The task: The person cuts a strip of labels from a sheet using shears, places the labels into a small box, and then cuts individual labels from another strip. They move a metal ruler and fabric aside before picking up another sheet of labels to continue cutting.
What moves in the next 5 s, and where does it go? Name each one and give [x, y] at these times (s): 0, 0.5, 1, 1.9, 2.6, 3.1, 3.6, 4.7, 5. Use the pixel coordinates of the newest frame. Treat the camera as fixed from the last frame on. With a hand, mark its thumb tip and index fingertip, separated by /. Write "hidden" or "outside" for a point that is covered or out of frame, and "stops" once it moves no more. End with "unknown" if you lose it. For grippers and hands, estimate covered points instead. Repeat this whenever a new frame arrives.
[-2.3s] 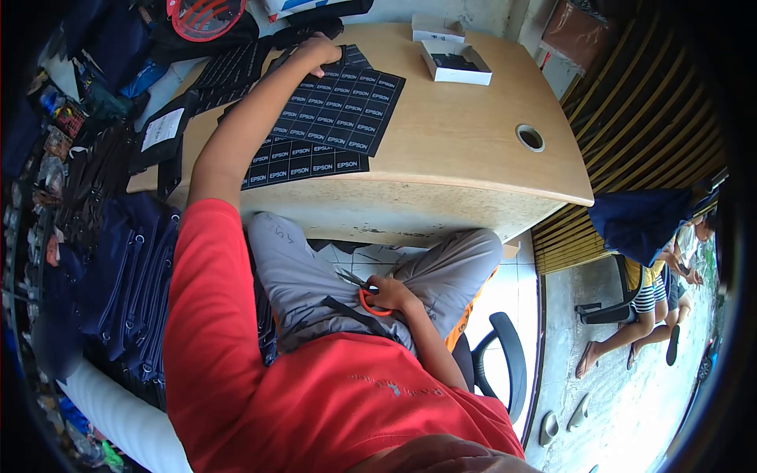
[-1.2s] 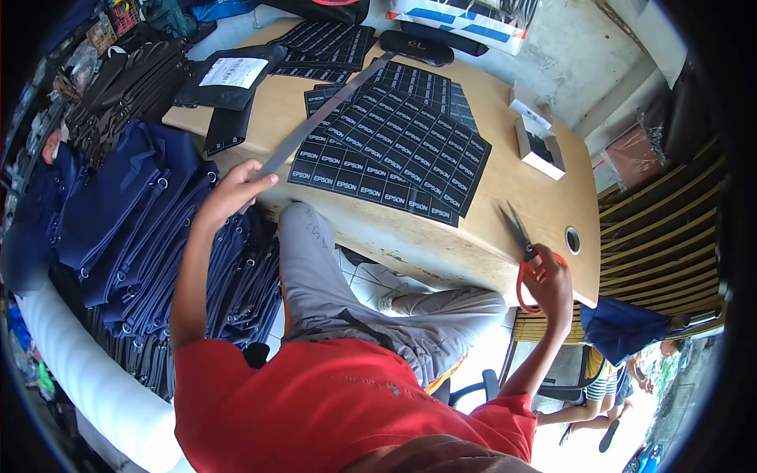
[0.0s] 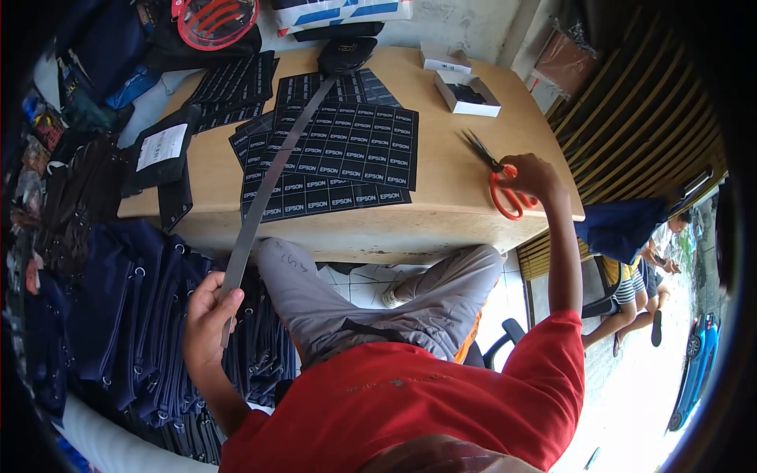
long metal ruler: [267, 187] [140, 172] [373, 135] [451, 193] [444, 169] [442, 174] [445, 192] stops
large EPSON label sheet: [349, 144] [349, 144] [349, 144] [349, 144] [349, 144] [349, 144] [339, 142] [328, 151] [328, 151]
left hand: [240, 288]/[237, 285] [161, 273]/[159, 277] [371, 280]/[361, 274] [299, 113]/[289, 96] [257, 99]/[254, 98] [252, 99]/[251, 97] [253, 101]/[252, 101] stops
right hand: [500, 186]/[502, 166] [503, 162]/[501, 142] [370, 206]/[351, 184] [457, 226]/[446, 232] [459, 210]/[464, 224] [450, 206]/[465, 199] [315, 220]/[297, 162] [368, 58]/[375, 49] [379, 31]/[387, 19]

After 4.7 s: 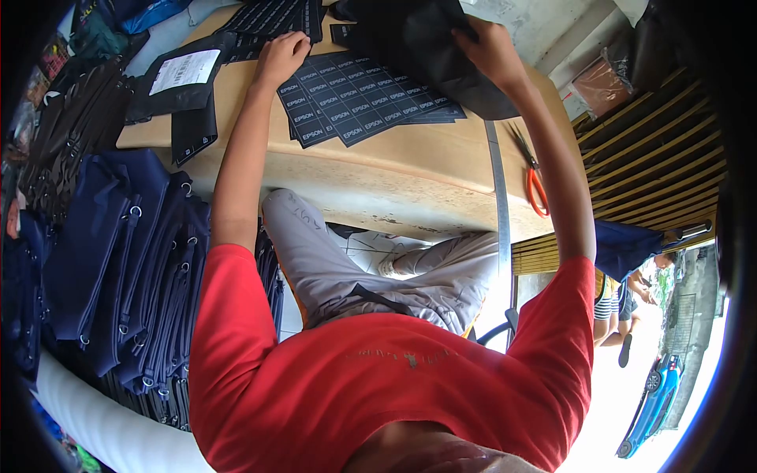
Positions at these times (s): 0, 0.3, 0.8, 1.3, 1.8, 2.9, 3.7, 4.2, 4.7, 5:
small EPSON label sheet: [429, 57] [429, 57] [429, 57] [429, 57] [429, 57] [429, 57] [462, 39] [569, 85] [590, 84] [547, 91]
black fabric piece: [432, 50] [448, 50] [488, 66] [522, 83] [557, 47] hidden hidden hidden hidden hidden
large EPSON label sheet: [374, 47] [374, 47] [388, 55] [403, 64] [380, 70] [357, 87] [413, 84] [567, 158] stops
right hand: [456, 31]/[464, 25] [486, 12]/[494, 4] unknown

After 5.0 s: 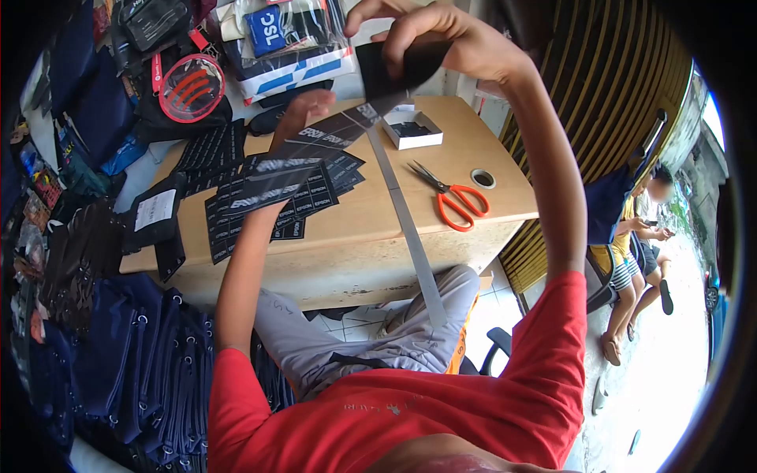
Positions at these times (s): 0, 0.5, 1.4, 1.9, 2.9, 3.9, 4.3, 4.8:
long metal ruler: [399, 203] [399, 203] [399, 203] [399, 203] [416, 213] [491, 170] [488, 177] [488, 177]
small EPSON label sheet: [322, 142] [353, 166] [319, 222] [360, 221] [345, 230] [352, 198] [358, 210] [366, 218]
left hand: [293, 100]/[331, 99] [322, 134]/[323, 121] [345, 228]/[363, 258] [345, 262]/[380, 242] [357, 252]/[361, 251] [379, 224]/[383, 244] [391, 232]/[389, 246] [396, 232]/[403, 251]
right hand: [420, 71]/[389, 70] [443, 69]/[405, 57] [380, 169]/[377, 163] [390, 219]/[396, 207] [424, 261]/[421, 264] [506, 212]/[511, 218] [460, 202]/[468, 193] [445, 210]/[448, 188]

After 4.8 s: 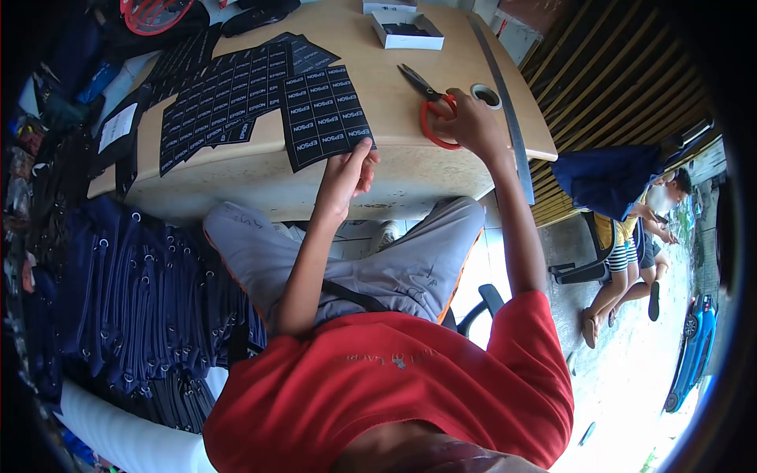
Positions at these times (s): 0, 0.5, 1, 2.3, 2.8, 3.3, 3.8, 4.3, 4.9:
orange-handled shears: [435, 103] [436, 164] [369, 206] [361, 216] stops
small EPSON label sheet: [324, 115] [317, 116] [316, 115] [325, 122] [327, 125] [327, 128] stops
left hand: [367, 138]/[375, 163] [338, 139]/[346, 163] [331, 144]/[333, 159] [342, 149]/[340, 168] [345, 155]/[349, 164] [348, 153]/[342, 176] [347, 156]/[350, 173] [343, 153]/[348, 173] [343, 153]/[351, 166]
right hand: [438, 122]/[447, 97] [430, 156]/[418, 154] [369, 220]/[362, 210] [358, 205]/[356, 211] [356, 206]/[357, 210] unknown

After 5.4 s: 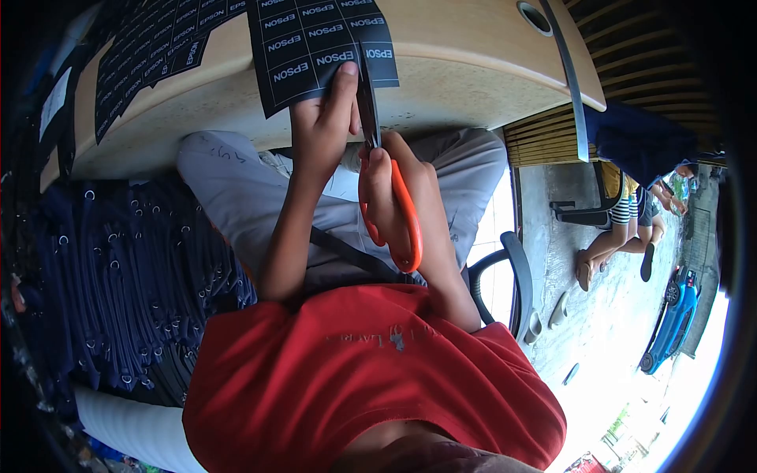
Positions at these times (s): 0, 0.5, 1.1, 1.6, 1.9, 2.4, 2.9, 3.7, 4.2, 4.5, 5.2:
small EPSON label sheet: [319, 38] [316, 39] [317, 40] [315, 40] [315, 39] [312, 38] [313, 37] [315, 35] [307, 33] [305, 33] [297, 27]
left hand: [351, 64]/[361, 90] [345, 65]/[357, 91] [346, 66]/[357, 91] [349, 67]/[357, 95] [347, 66]/[357, 95] [343, 64]/[355, 97] [345, 66]/[353, 98] [349, 67]/[355, 98] [347, 67]/[355, 84] [347, 66]/[354, 84] [331, 61]/[339, 92]
right hand: [371, 155]/[376, 158] [369, 158]/[373, 153] [368, 159]/[373, 161] [371, 160]/[374, 166] [372, 160]/[375, 166] [370, 162]/[374, 168] [373, 163]/[372, 167] [374, 161]/[379, 171] [373, 156]/[378, 170] [371, 155]/[377, 168] [359, 175]/[366, 177]

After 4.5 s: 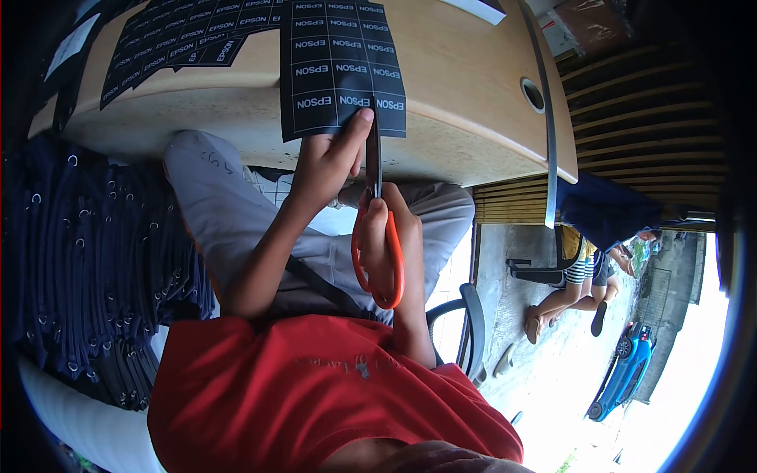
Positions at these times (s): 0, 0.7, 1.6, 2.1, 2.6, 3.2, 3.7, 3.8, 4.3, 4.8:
orange-handled shears: [375, 207] [377, 219] [436, 184] [379, 167] [381, 199] [378, 216] [380, 211] [382, 214] [390, 220] [386, 213]
small EPSON label sheet: [341, 70] [337, 62] [351, 67] [352, 61] [351, 66] [355, 70] stops
left hand: [369, 113]/[369, 130] [357, 104]/[355, 134] [369, 116]/[368, 121] [362, 106]/[365, 126] [364, 109]/[360, 139] [367, 107]/[359, 143] [366, 106]/[360, 142] [367, 106]/[359, 143] [371, 109]/[364, 148] [369, 115]/[373, 129]
right hand: [372, 199]/[372, 210] [358, 214]/[359, 216] [421, 173]/[407, 157] [367, 157]/[363, 175] [383, 192]/[372, 215] [368, 217]/[363, 219] [368, 222]/[367, 212] [369, 227]/[365, 217] [389, 208]/[381, 227] [380, 203]/[376, 221]

